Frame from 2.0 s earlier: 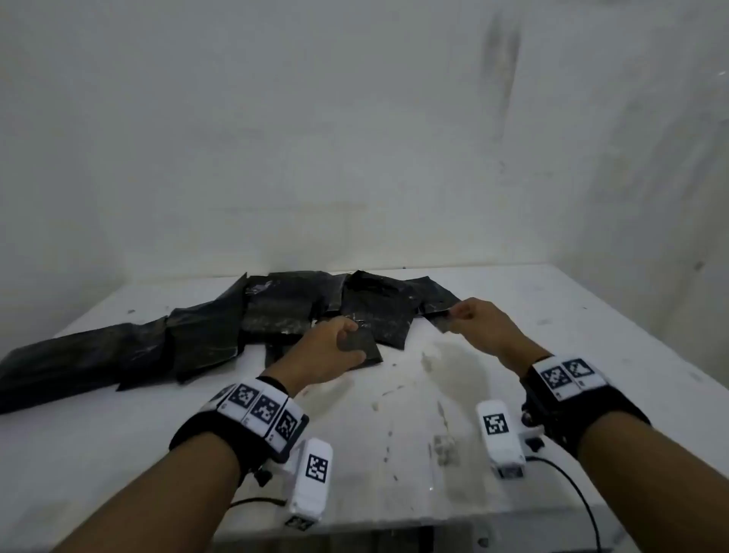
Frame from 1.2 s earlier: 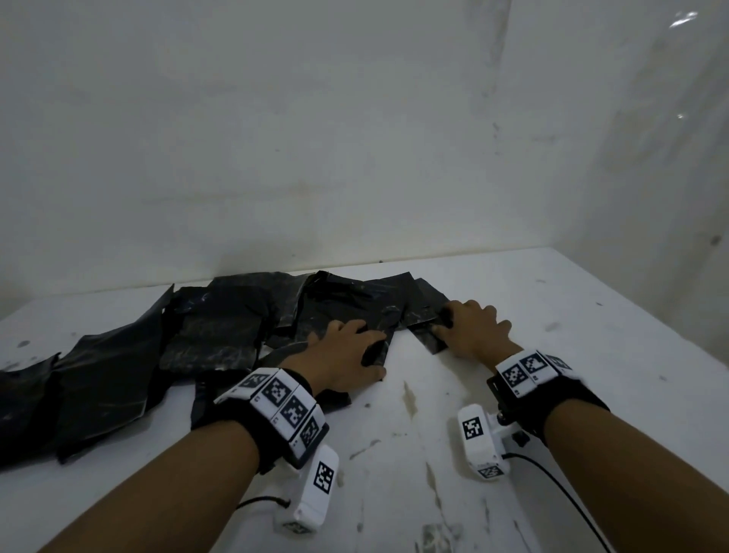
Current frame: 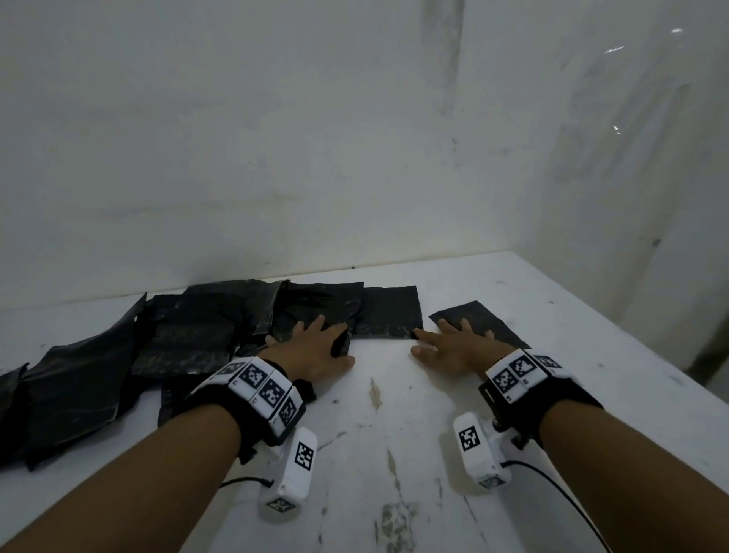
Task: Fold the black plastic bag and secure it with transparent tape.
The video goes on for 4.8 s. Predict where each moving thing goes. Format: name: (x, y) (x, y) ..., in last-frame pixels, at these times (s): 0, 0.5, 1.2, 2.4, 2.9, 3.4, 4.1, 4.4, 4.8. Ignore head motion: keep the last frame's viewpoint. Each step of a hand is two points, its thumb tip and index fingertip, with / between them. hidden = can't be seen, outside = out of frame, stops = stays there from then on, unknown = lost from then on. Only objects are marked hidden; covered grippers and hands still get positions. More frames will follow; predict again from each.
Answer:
small black plastic bag: (478, 326) (478, 342) (473, 390) (383, 419) (388, 430) (388, 441) (386, 451) (384, 453) (393, 485)
left hand: (356, 359)/(345, 322) (417, 379)/(408, 343) (442, 395)/(431, 335) (352, 397)/(356, 387) (344, 395)/(334, 413) (343, 376)/(346, 388) (342, 393)/(348, 381) (347, 436)/(343, 383) (352, 469)/(349, 416)
right hand: (412, 349)/(416, 329) (494, 364)/(493, 344) (524, 381)/(473, 349) (408, 403)/(398, 377) (421, 386)/(407, 385) (426, 365)/(429, 393) (438, 380)/(419, 370) (436, 417)/(420, 383) (437, 453)/(424, 399)

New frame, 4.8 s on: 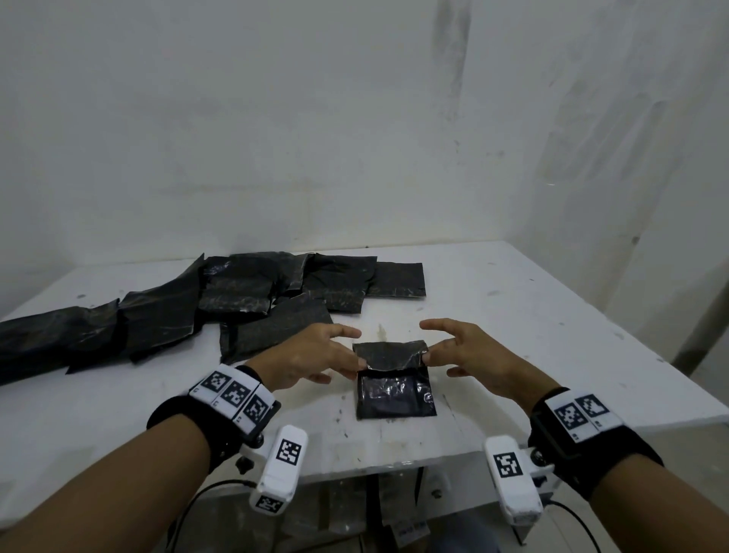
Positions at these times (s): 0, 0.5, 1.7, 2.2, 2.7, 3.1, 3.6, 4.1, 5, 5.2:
left hand: (365, 364)/(364, 336) (363, 385)/(367, 365) (373, 365)/(346, 386) (383, 384)/(384, 365) (378, 392)/(379, 354) (373, 393)/(380, 350) (379, 403)/(380, 347) (377, 404)/(375, 346) (371, 404)/(370, 347) (371, 406)/(370, 348)
right hand: (425, 358)/(418, 327) (421, 376)/(412, 360) (420, 390)/(398, 370) (401, 387)/(397, 366) (403, 388)/(397, 353) (403, 386)/(393, 349) (392, 397)/(390, 345) (398, 405)/(396, 343) (410, 491)/(415, 480) (410, 494)/(409, 479)

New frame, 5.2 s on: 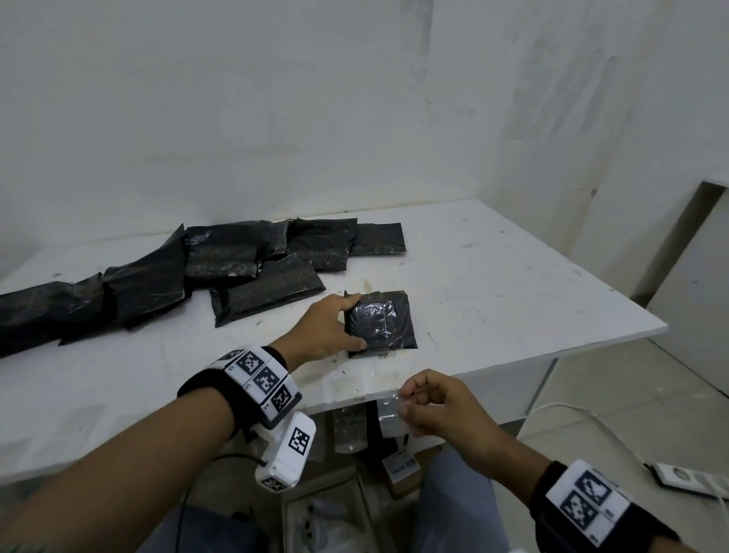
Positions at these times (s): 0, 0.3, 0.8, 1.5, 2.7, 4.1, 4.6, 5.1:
small black plastic bag: (380, 323) (380, 323) (370, 318) (367, 319) (368, 316) (371, 319) stops
strip of transparent tape: (392, 416) (394, 402) (382, 311) (372, 313) (377, 313) hidden hidden hidden
left hand: (363, 347)/(358, 297) (363, 344)/(359, 296) (356, 342)/(347, 290) (354, 343)/(346, 291) (358, 328)/(341, 269) (364, 342)/(364, 348) (363, 348)/(369, 346) (362, 319)/(363, 325)
right hand: (403, 411)/(402, 400) (405, 403)/(396, 384) (393, 318)/(390, 281) (384, 325)/(379, 285) (373, 337)/(366, 305) (378, 319)/(370, 328) (376, 315)/(373, 303) (380, 327)/(379, 310)

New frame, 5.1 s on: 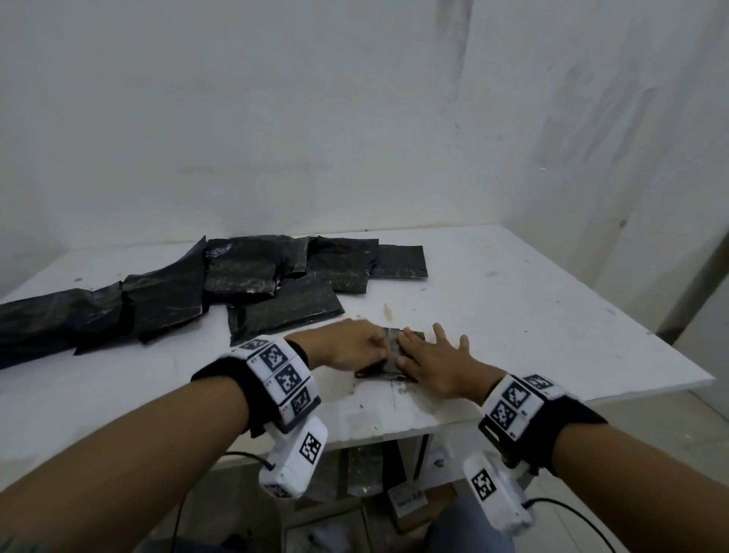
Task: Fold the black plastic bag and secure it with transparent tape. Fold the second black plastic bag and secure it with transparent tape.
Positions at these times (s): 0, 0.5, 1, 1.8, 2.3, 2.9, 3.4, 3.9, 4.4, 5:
small black plastic bag: (390, 352) (392, 356) (393, 355) (389, 359) (387, 359) (386, 353) (389, 351) (434, 341) (583, 335) (597, 333)
left hand: (384, 351)/(383, 355) (395, 355)/(393, 331) (395, 366)/(394, 330) (391, 370)/(395, 346) (389, 376)/(396, 334) (378, 354)/(377, 346) (368, 338)/(377, 333) (402, 353)/(405, 339) (473, 372)/(462, 345) (398, 332)/(394, 317)
right hand: (401, 359)/(400, 339) (396, 368)/(395, 332) (395, 374)/(397, 331) (398, 347)/(400, 345) (393, 359)/(398, 335) (399, 354)/(385, 342) (397, 359)/(380, 349) (441, 362)/(423, 343) (586, 355)/(582, 342) (478, 317)/(477, 313)

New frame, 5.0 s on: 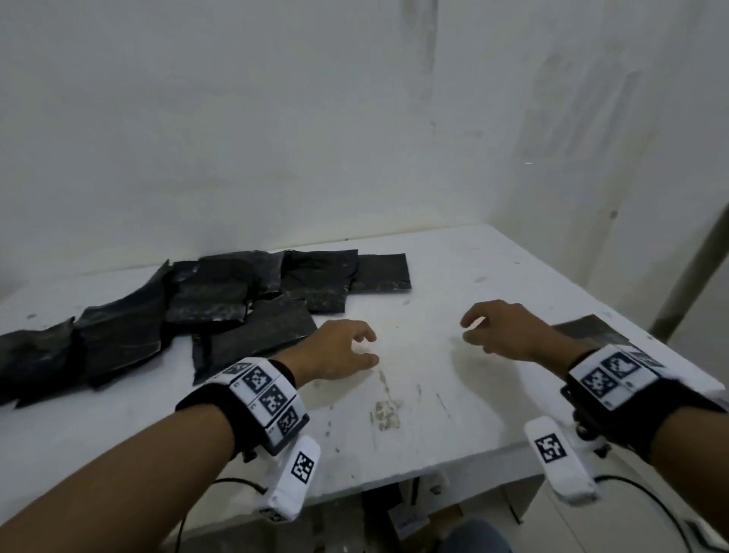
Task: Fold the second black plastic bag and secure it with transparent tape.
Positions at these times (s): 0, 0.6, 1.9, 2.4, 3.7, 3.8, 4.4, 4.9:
black plastic bag: (379, 274) (377, 269) (395, 340) (380, 368) stops
left hand: (378, 358)/(374, 339) (348, 316)/(345, 296) (384, 350)/(367, 334) (347, 348)/(336, 345) (336, 330)/(326, 318) (343, 324)/(344, 320) (351, 341)/(347, 331) (340, 325)/(327, 327)
right hand: (465, 336)/(463, 330) (372, 291)/(373, 274) (423, 332)/(431, 321) (410, 347)/(420, 334) (408, 328)/(415, 313) (400, 324)/(396, 320) (396, 339)/(398, 336) (409, 334)/(422, 340)

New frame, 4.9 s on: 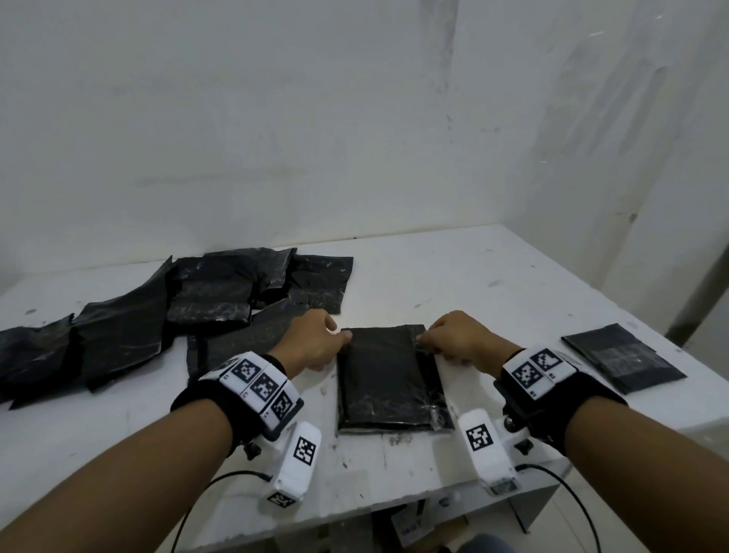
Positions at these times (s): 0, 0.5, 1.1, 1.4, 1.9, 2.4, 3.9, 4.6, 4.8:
black plastic bag: (390, 379) (392, 371) (392, 373) (392, 370) (391, 379) (391, 387) (387, 392) (384, 399) (383, 403)
left hand: (349, 330)/(334, 331) (351, 349)/(344, 327) (345, 342)/(346, 342) (343, 336)/(348, 338) (351, 331)/(351, 339) (352, 355)/(352, 350) (373, 394)/(371, 371) (365, 405)/(353, 412) (362, 403)/(369, 401)
right hand: (422, 340)/(435, 348) (426, 349)/(428, 342) (430, 345)/(436, 343) (434, 339)/(429, 341) (428, 326)/(431, 338) (430, 361)/(428, 351) (400, 412)/(410, 393) (423, 403)/(401, 376) (393, 385)/(397, 382)

